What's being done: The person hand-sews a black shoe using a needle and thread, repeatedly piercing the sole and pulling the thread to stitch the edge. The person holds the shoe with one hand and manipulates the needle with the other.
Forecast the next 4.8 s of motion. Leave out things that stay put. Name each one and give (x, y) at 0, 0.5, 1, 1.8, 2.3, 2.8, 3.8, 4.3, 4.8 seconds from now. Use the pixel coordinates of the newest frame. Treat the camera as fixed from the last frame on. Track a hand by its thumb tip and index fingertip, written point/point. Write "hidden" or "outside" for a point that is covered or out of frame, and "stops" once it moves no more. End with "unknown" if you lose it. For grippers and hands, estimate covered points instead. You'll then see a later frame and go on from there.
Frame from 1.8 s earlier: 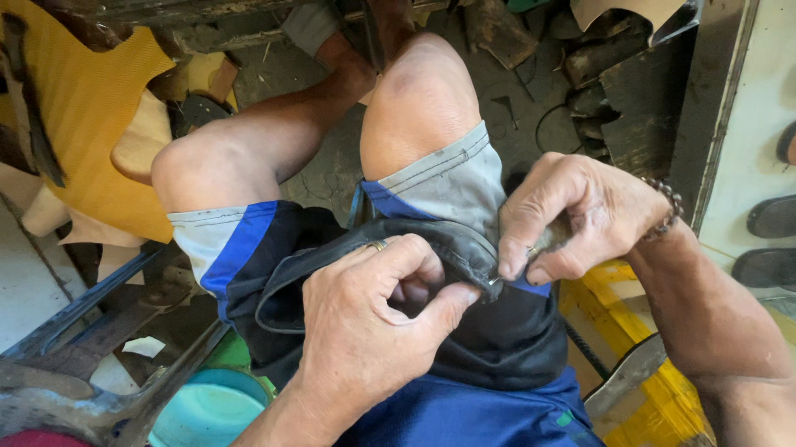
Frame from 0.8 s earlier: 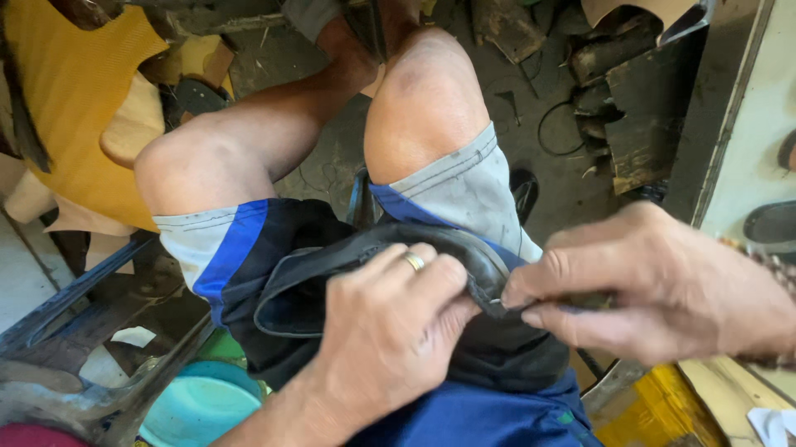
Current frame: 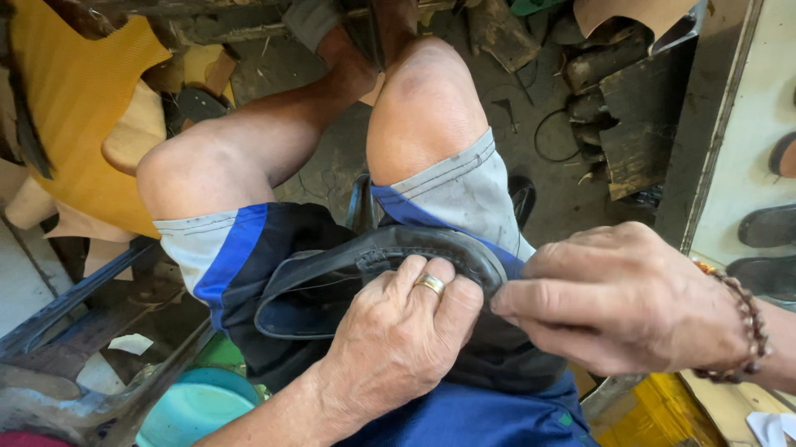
black leather shoe: (383, 266) (389, 270) (389, 275) (388, 273) (386, 271) (387, 272) (400, 315) (402, 283) (411, 266)
wooden-handled sewing awl: (553, 305) (559, 276) (554, 279) (564, 270) (588, 309) (610, 286) (620, 259) (568, 301) (564, 282)
left hand: (461, 286)/(456, 298) (473, 301)/(458, 282) (465, 338)/(470, 346) (474, 323)/(489, 316) (451, 311)/(491, 295) (453, 306)/(486, 288) (363, 406)/(375, 417) (495, 315)/(469, 337) (489, 292)/(438, 321)
right hand: (519, 317)/(497, 297) (527, 297)/(536, 280) (516, 304)/(545, 271) (512, 290)/(547, 264) (543, 331)/(563, 301) (580, 244)/(578, 266) (608, 265)/(614, 270) (492, 312)/(535, 298) (486, 300)/(531, 288)

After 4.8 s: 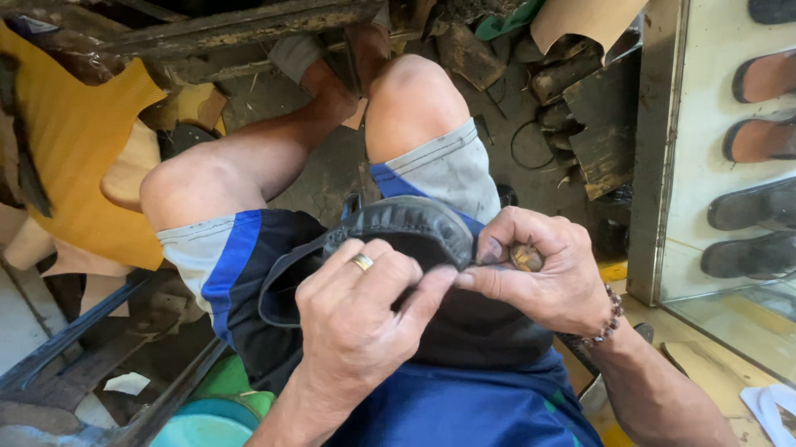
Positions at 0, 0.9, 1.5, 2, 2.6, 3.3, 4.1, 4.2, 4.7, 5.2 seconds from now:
black leather shoe: (379, 242) (369, 236) (362, 235) (361, 229) (378, 246) (367, 234) stops
wooden-handled sewing awl: (522, 257) (527, 283) (523, 264) (528, 249) (535, 255) (523, 233) (516, 236) (522, 235) (516, 241) (515, 234)
left hand: (449, 262)/(408, 291) (448, 255)/(440, 253) (448, 245)/(444, 246) (438, 256)/(447, 238) (345, 240)/(405, 224) (376, 262)/(431, 219) (378, 262)/(430, 213) (376, 263)/(431, 211) (379, 262)/(428, 213) (379, 259)/(424, 212)
right hand: (457, 280)/(495, 266) (497, 303)/(494, 257) (500, 278)/(469, 237) (494, 266)/(470, 236) (511, 277)/(486, 237) (490, 250)/(477, 229) (488, 247)/(474, 224) (493, 253)/(481, 241) (488, 246)/(471, 224) (480, 250)/(470, 230)

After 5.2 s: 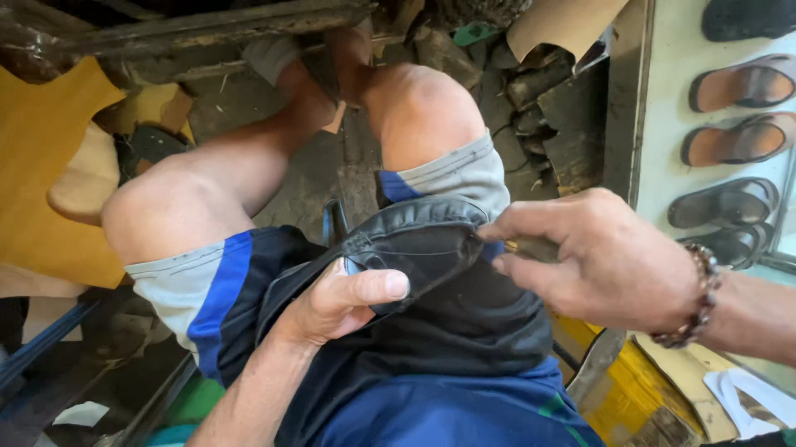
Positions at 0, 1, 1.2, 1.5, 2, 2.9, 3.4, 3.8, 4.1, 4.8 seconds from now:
black leather shoe: (386, 252) (390, 256) (388, 261) (390, 264) (397, 258) (389, 259) (383, 260) (384, 265) (384, 263) (398, 273)
wooden-handled sewing awl: (527, 247) (561, 245) (554, 241) (548, 239) (545, 229) (535, 227) (538, 251) (539, 258) (528, 258) (540, 254)
left hand: (402, 279)/(440, 228) (438, 271)/(444, 226) (461, 272)/(467, 236) (474, 270)/(469, 235) (482, 264)/(475, 239) (474, 265)/(462, 235) (470, 263)/(458, 233) (473, 267)/(459, 237) (472, 267)/(462, 239) (398, 336)/(382, 315)
right hand: (494, 264)/(481, 244) (542, 280)/(494, 243) (547, 277)/(495, 252) (552, 269)/(502, 253) (543, 272)/(509, 258) (533, 272)/(499, 261) (518, 290)/(483, 272) (518, 300)/(491, 281) (524, 290)/(495, 282) (512, 277)/(517, 253)

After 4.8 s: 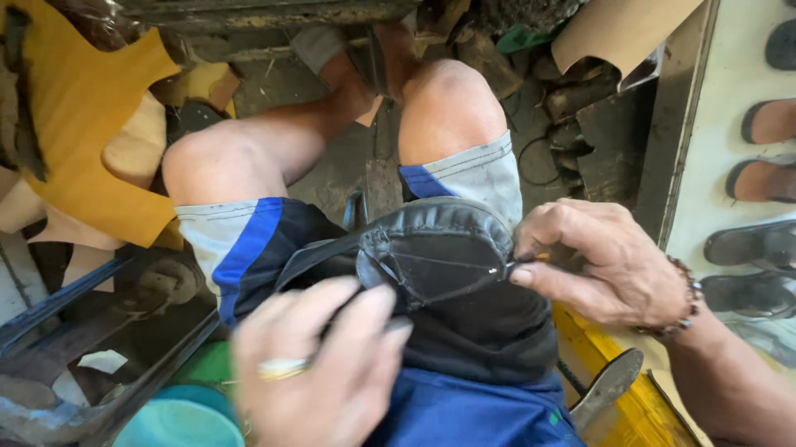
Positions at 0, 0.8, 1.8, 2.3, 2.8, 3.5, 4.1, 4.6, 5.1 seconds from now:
black leather shoe: (404, 256) (394, 229) (395, 228) (398, 228) (397, 230) (409, 245) (398, 235) stops
wooden-handled sewing awl: (550, 257) (543, 233) (571, 236) (578, 267) (574, 254) (643, 266) (573, 278) (543, 266) (557, 252)
left hand: (397, 317)/(383, 294) (455, 259)/(457, 248) (469, 257)/(470, 239) (458, 238)/(479, 229) (467, 251)/(484, 229) (295, 281)/(323, 256) (477, 266)/(471, 231) (460, 250)/(472, 228) (438, 269)/(470, 231)
right hand: (519, 277)/(527, 254) (494, 248)/(522, 230) (529, 223)/(562, 228) (526, 273)/(565, 227) (562, 224)/(536, 223) (637, 251)/(643, 252) (511, 281)/(530, 228) (491, 256)/(509, 252) (506, 243)/(518, 239)

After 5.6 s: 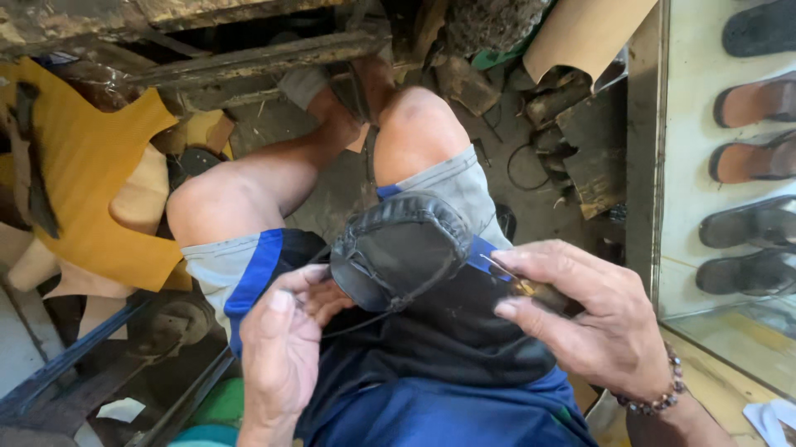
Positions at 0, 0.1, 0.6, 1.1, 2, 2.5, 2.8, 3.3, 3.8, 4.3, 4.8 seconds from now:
wooden-handled sewing awl: (537, 292) (532, 294) (528, 290) (529, 288) (527, 271) (515, 265) (513, 261) (528, 236) (518, 234) (516, 229) (510, 222)
left hand: (281, 299)/(320, 272) (289, 303)/(331, 279) (305, 262)/(331, 283) (334, 251)/(388, 231) (380, 282)/(434, 253) (389, 274)/(434, 243) (391, 275)/(433, 242) (372, 293)/(393, 268) (435, 257)/(412, 244) (442, 253)/(431, 251) (439, 250)/(435, 251)
right hand: (502, 305)/(502, 263) (501, 305)/(497, 259) (498, 306)/(492, 263) (504, 293)/(482, 255) (490, 276)/(471, 252) (483, 270)/(466, 244) (479, 269)/(475, 251) (511, 265)/(466, 249) (507, 259)/(466, 256) (498, 266)/(469, 252) (490, 264)/(473, 251)

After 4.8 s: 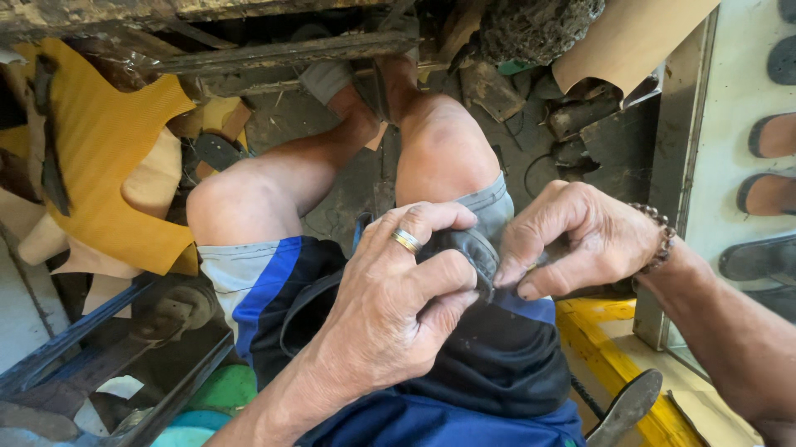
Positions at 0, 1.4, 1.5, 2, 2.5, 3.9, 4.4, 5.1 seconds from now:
wooden-handled sewing awl: (545, 257) (542, 279) (546, 283) (538, 292) (529, 303) (528, 293) (554, 291) (552, 281)
left hand: (469, 283)/(466, 285) (462, 276)/(462, 276) (463, 267)/(467, 271) (453, 272)/(462, 278) (448, 277)/(465, 277) (449, 283)/(470, 267) (464, 280)/(452, 265) (473, 341)/(457, 358)
right hand: (519, 299)/(502, 282) (507, 311)/(501, 302) (506, 308)/(499, 299) (504, 316)/(510, 311) (503, 322)/(495, 306) (502, 308)/(510, 303) (528, 316)/(525, 282) (511, 298)/(526, 277)

